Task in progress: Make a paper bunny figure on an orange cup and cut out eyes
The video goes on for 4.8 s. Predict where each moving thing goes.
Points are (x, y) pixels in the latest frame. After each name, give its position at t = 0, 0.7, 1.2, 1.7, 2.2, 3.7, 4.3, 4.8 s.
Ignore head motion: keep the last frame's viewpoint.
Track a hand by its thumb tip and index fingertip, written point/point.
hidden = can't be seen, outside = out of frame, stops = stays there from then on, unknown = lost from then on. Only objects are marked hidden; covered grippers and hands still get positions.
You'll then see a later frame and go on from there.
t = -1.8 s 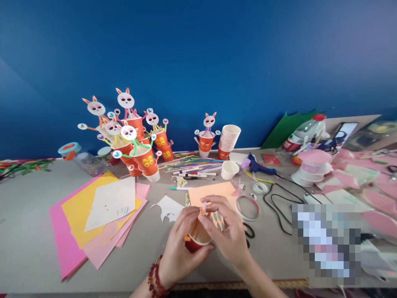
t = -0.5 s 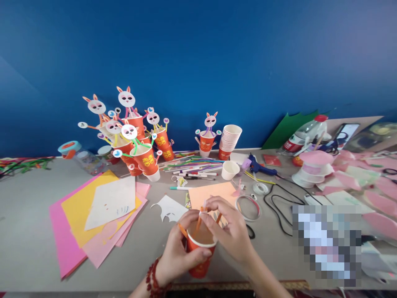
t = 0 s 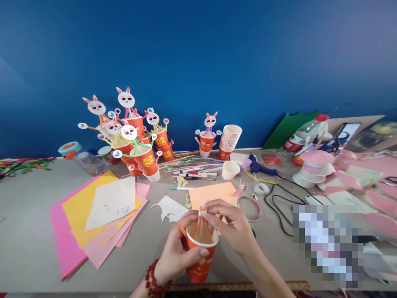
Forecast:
orange paper cup with orange straws: (200, 251) (198, 239) (198, 233) (200, 234) (200, 234) (189, 252) (171, 248) (169, 249)
small white tape backing strip: (202, 214) (205, 211) hidden hidden hidden (235, 194) (237, 203) hidden
left hand: (207, 250)/(202, 217) (209, 240)/(209, 215) (203, 231)/(202, 207) (203, 231)/(204, 207) (204, 230)/(204, 207) (187, 238)/(190, 212) (166, 240)/(172, 211) (163, 237)/(169, 212)
right hand: (206, 213)/(205, 219) (206, 216)/(206, 217) (207, 216)/(204, 217) (207, 214)/(206, 217) (208, 214)/(206, 217) (244, 200)/(242, 204) (242, 198)/(239, 197) (203, 221)/(207, 215)

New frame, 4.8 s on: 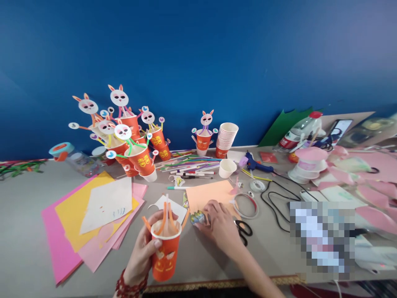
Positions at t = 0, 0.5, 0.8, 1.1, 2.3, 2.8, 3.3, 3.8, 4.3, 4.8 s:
orange paper cup with orange straws: (165, 250) (167, 252) (178, 254) (182, 255) (191, 249) (193, 248) (194, 249) (194, 249) (194, 249) (193, 246)
paper bunny face cutout: (198, 218) (196, 221) (195, 214) (195, 215) (212, 200) (203, 201) (199, 200) (199, 202) (200, 202) (201, 199)
left hand: (159, 239)/(166, 213) (163, 238)/(169, 216) (173, 255)/(178, 219) (178, 260)/(185, 221) (194, 248)/(194, 215) (198, 240)/(197, 212) (197, 239)/(197, 212) (197, 239)/(196, 212) (197, 237)/(197, 212) (196, 234)/(195, 212)
right hand: (200, 220)/(204, 214) (207, 220)/(205, 220) (203, 213)/(208, 215) (204, 214)/(209, 215) (220, 200)/(223, 201) (213, 201)/(216, 201) (211, 201)/(213, 197) stops

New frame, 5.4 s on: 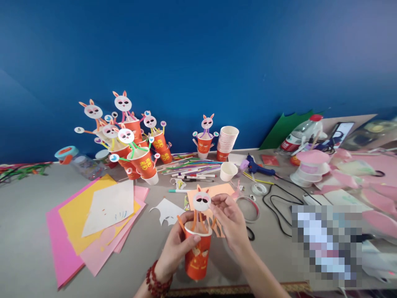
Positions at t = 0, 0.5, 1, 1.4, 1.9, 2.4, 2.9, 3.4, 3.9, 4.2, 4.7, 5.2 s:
orange paper cup with orange straws: (197, 250) (194, 244) (185, 241) stops
paper bunny face cutout: (202, 201) (210, 196) (200, 212) (200, 216) (188, 200) (190, 202) (198, 215) (199, 219) stops
black-handled scissors: (251, 233) (251, 233) (251, 233) (251, 233) (235, 228) (246, 231) (234, 255) (234, 248) stops
left hand: (199, 234)/(199, 215) (196, 227)/(183, 204) (184, 218)/(186, 211) (193, 219)/(191, 225) (186, 206)/(184, 208) (188, 209)/(186, 211) (197, 218)/(194, 220) (197, 224)/(194, 224) (197, 225)/(196, 224) stops
right hand: (211, 203)/(213, 201) (219, 199)/(220, 196) (212, 211)/(212, 205) (213, 212)/(212, 204) (242, 235)/(242, 232) (250, 240)/(251, 237) (241, 276)/(247, 262) (239, 263)/(249, 256) (241, 266)/(249, 253) stops

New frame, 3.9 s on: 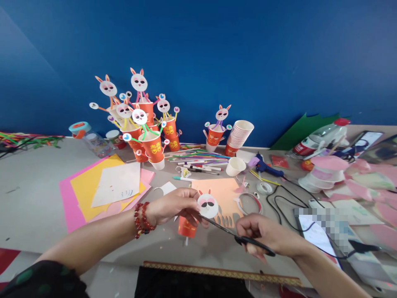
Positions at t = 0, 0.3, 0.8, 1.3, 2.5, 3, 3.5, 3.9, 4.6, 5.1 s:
paper bunny face cutout: (207, 205) (207, 205) (208, 205) (209, 206) (209, 204) (210, 204) (208, 202) (208, 205) (199, 191) (195, 192)
black-handled scissors: (237, 237) (236, 236) (237, 235) (238, 236) (240, 234) (241, 234) (247, 239) (245, 238) (243, 226) (240, 225)
left hand: (205, 210)/(203, 209) (204, 210)/(203, 209) (205, 209)/(203, 209) (206, 210)/(205, 209) (207, 210)/(207, 208) (210, 209)/(206, 208) (205, 207)/(205, 206) (205, 209)/(203, 206) (200, 196)/(196, 196) (193, 196)/(192, 196)
right hand: (242, 252)/(250, 244) (241, 252)/(250, 243) (242, 252)/(250, 244) (242, 252)/(251, 243) (246, 250)/(254, 240) (246, 249)/(255, 240) (251, 258)/(258, 242) (249, 256)/(256, 241) (242, 232)/(251, 234) (246, 229)/(245, 231)

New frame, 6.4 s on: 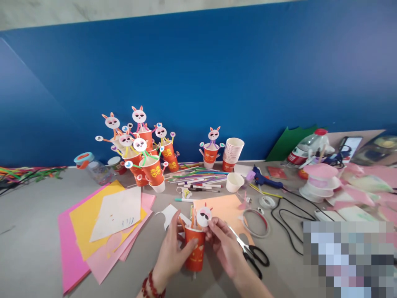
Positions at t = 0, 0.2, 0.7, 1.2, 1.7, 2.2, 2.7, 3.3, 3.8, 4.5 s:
orange paper cup with orange straws: (194, 248) (191, 252) (194, 258) (200, 266) (202, 268) stops
paper bunny face cutout: (204, 217) (205, 222) (220, 217) (210, 208) (206, 210) stops
left hand: (193, 237)/(181, 212) (193, 238)/(186, 216) (193, 254)/(194, 218) (198, 258)/(199, 221) (200, 258)/(200, 221) (200, 258)/(200, 222) (200, 258)/(200, 222) (201, 259)/(200, 222) stops
right hand: (210, 222)/(212, 228) (211, 227)/(213, 232) (224, 222)/(225, 226) (219, 209)/(223, 214) (214, 211)/(219, 216) stops

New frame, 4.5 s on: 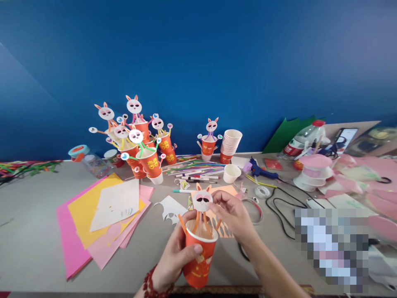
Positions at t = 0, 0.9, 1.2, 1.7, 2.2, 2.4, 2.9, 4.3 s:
left hand: (198, 246)/(198, 213) (201, 240)/(197, 217) (201, 235)/(198, 217) (202, 233)/(198, 219) (198, 235)/(198, 221) (200, 238)/(199, 221) (201, 243)/(200, 224) (201, 244)/(201, 224)
right hand: (208, 202)/(214, 207) (209, 201)/(215, 208) (209, 201)/(216, 208) (208, 200)/(215, 206) (209, 200)/(212, 205) (204, 205)/(205, 206) (202, 208)/(201, 208) (203, 207)/(201, 210)

